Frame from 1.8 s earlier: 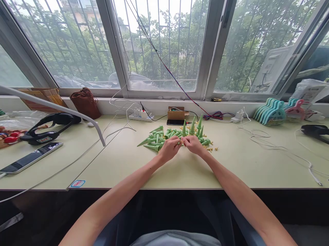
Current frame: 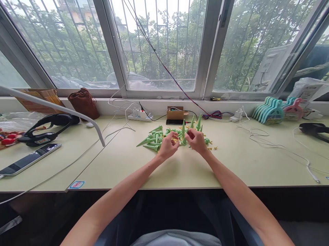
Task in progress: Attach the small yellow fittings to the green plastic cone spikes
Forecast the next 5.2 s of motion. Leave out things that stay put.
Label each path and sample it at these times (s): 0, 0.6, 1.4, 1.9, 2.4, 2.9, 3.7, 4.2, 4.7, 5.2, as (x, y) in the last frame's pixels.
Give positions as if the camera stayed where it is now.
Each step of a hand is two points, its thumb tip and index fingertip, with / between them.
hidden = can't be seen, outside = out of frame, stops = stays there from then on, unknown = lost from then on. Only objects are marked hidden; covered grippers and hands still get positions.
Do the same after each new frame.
left hand: (180, 142)/(179, 137) (179, 142)/(179, 140) (179, 143)/(181, 143) (177, 146)/(179, 141) (175, 148)/(179, 144) (174, 148)/(178, 146) (176, 148)/(178, 147) (176, 148)/(179, 149) (177, 149)/(178, 152) (183, 148)/(184, 150)
right hand: (186, 134)/(190, 138) (189, 133)/(193, 137) (189, 135)/(192, 138) (189, 134)/(190, 135) (187, 134)/(187, 135) (180, 143)/(182, 147) (180, 142)/(183, 146) (180, 143)/(181, 146) (180, 142)/(184, 147) (180, 138)/(185, 146)

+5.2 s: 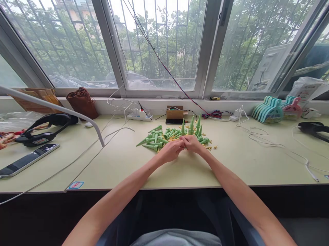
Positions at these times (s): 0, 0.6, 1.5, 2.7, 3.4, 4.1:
left hand: (183, 148)/(184, 150) (175, 130)/(174, 136) (176, 134)/(177, 136) (176, 136)/(176, 138) (177, 142)/(176, 138) (175, 145)/(176, 141)
right hand: (180, 137)/(185, 145) (180, 134)/(180, 144) (177, 148)/(177, 144) (181, 145)/(177, 142) stops

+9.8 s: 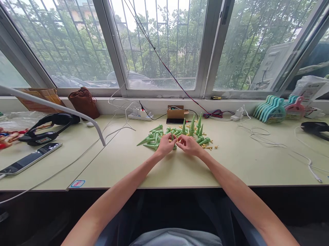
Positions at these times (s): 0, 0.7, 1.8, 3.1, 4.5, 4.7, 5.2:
right hand: (177, 143)/(178, 144) (179, 140)/(181, 144) (181, 140)/(182, 143) stops

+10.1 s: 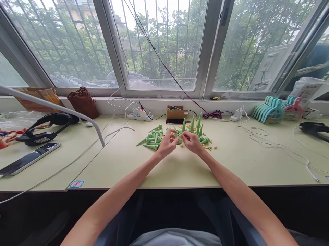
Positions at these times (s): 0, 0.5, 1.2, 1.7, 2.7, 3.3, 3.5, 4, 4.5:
left hand: (180, 137)/(177, 134) (181, 140)/(179, 133) (178, 132)/(176, 138) (179, 133)/(177, 137) (179, 139)/(180, 136) (177, 134)/(175, 132) (175, 130)/(174, 134) (178, 133)/(176, 136) (181, 138)/(178, 134)

